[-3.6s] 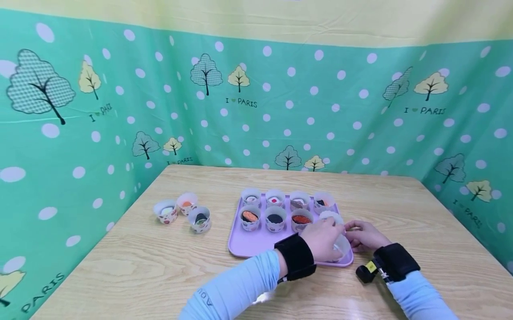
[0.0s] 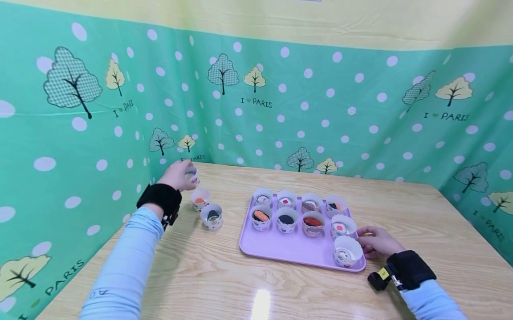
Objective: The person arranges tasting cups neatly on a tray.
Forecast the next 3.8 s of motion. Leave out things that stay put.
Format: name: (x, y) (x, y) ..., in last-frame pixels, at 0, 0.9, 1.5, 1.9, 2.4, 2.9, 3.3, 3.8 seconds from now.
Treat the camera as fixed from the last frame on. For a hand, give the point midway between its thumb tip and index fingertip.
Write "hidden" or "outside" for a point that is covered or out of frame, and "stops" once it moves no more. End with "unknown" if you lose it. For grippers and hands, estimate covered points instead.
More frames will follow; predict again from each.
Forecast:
tasting cup with pale green sushi piece: (191, 177) (300, 226) (315, 246) (319, 249) stops
left hand: (191, 178) (302, 230) (317, 248) (321, 251) stops

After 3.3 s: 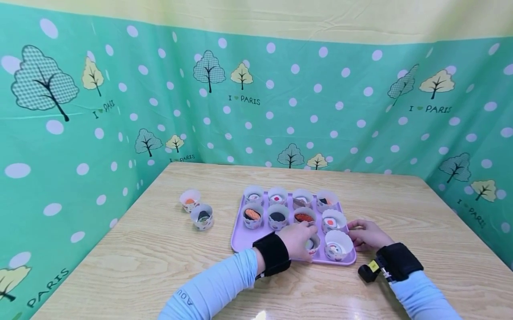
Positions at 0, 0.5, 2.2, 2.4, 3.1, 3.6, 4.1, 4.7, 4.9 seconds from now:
tasting cup with orange salmon sushi: (191, 200) (191, 200) (192, 199) (192, 199) (191, 195) (189, 192) (212, 205) (267, 233) (276, 238)
left hand: (314, 249) (313, 249) (182, 196) (183, 197) unknown

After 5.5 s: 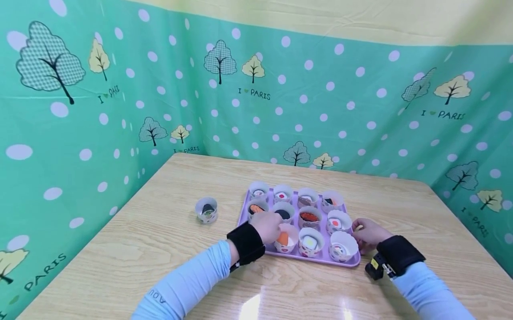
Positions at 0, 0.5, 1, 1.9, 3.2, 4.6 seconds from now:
tasting cup with dark seaweed sushi: (207, 211) (207, 211) (207, 211) (207, 211) (209, 212) (258, 236)
left hand: (274, 232) (269, 232) (270, 233) (245, 204) (211, 207) (261, 235)

